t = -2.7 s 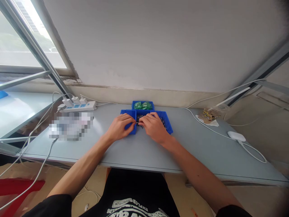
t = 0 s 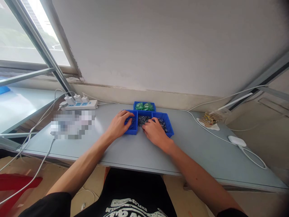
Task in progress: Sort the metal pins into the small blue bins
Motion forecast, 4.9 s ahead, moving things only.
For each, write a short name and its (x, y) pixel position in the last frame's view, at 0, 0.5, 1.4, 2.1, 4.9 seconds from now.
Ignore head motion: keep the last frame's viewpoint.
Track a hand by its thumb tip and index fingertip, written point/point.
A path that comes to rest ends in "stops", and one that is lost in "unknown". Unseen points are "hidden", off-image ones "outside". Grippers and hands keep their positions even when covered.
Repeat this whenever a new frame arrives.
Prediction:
left hand: (131, 119)/(135, 117) (134, 121)/(137, 120) (136, 123)/(140, 121) (137, 124)/(138, 124) (67, 129)/(66, 124)
right hand: (145, 129)/(144, 132) (147, 130)/(144, 134) (141, 126)/(139, 128) (141, 123)/(140, 124) unknown

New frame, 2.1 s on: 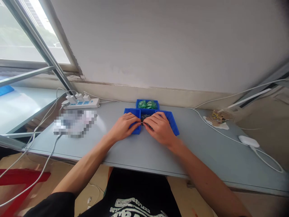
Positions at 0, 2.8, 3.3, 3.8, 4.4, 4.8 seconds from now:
metal pin: (142, 123) hidden hidden (154, 125) (149, 122) (149, 122)
left hand: (141, 124)/(141, 124) (70, 128)/(69, 123) (65, 125)/(65, 119) (83, 122)/(85, 115) (83, 121)/(83, 116) (72, 129)/(63, 122)

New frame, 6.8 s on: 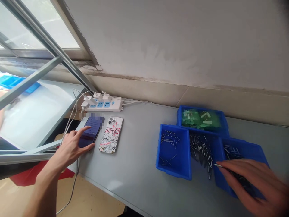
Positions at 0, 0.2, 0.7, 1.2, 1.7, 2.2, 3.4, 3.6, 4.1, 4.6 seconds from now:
left hand: (93, 142)/(89, 127) (93, 141)/(90, 126) (94, 142)/(89, 125) (94, 141)/(88, 121) (93, 142)/(89, 123) (95, 142)/(91, 122) (94, 143)/(90, 123) (94, 143)/(90, 122) (92, 142)/(89, 128) (91, 143)/(93, 133)
right hand: (223, 171)/(217, 167) (223, 171)/(218, 167) (225, 173)/(221, 170) stops

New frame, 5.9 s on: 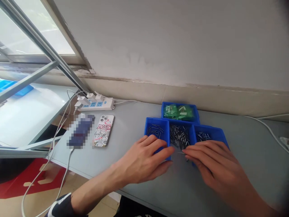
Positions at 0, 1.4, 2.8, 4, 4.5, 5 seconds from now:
metal pin: (181, 153) (180, 148) (179, 148) (166, 130) hidden hidden
left hand: (170, 163)/(173, 150) (175, 149)/(174, 146) (173, 148)/(174, 145) (161, 132)/(162, 132) (149, 128)/(156, 122) (149, 126)/(157, 121)
right hand: (191, 154)/(184, 153) (189, 152)/(182, 151) (183, 149)/(182, 149) (184, 145)/(179, 144) (185, 149)/(178, 148) (181, 146)/(176, 148)

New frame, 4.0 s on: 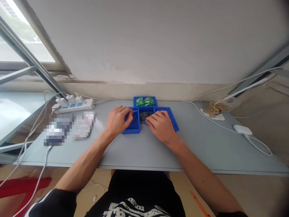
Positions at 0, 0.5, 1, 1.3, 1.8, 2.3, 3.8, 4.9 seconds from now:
left hand: (131, 112)/(132, 114) (124, 115)/(130, 111) (124, 114)/(130, 110) (136, 115)/(140, 111) (140, 123)/(142, 123) (141, 123)/(141, 123) (142, 124)/(143, 124) (130, 112)/(133, 107)
right hand: (148, 120)/(146, 121) (152, 127)/(147, 128) (148, 125)/(146, 127) (149, 121)/(145, 122) (148, 121)/(146, 123) (145, 122)/(144, 116) (144, 124)/(144, 123) (162, 106)/(160, 103)

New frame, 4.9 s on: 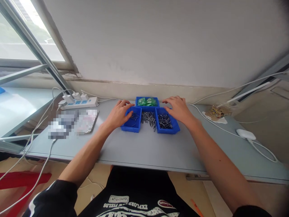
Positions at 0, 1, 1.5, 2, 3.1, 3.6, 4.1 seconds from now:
left hand: (132, 111)/(135, 106) (140, 107)/(142, 107) (140, 109)/(142, 107) (139, 110)/(141, 107) (139, 110)/(140, 106) (138, 109)/(140, 105) (149, 113)/(150, 113)
right hand: (164, 106)/(162, 104) (158, 109)/(156, 108) (159, 108)/(155, 108) (151, 112)/(151, 113) (149, 117)/(148, 119) (151, 109)/(150, 113) (150, 112)/(148, 113)

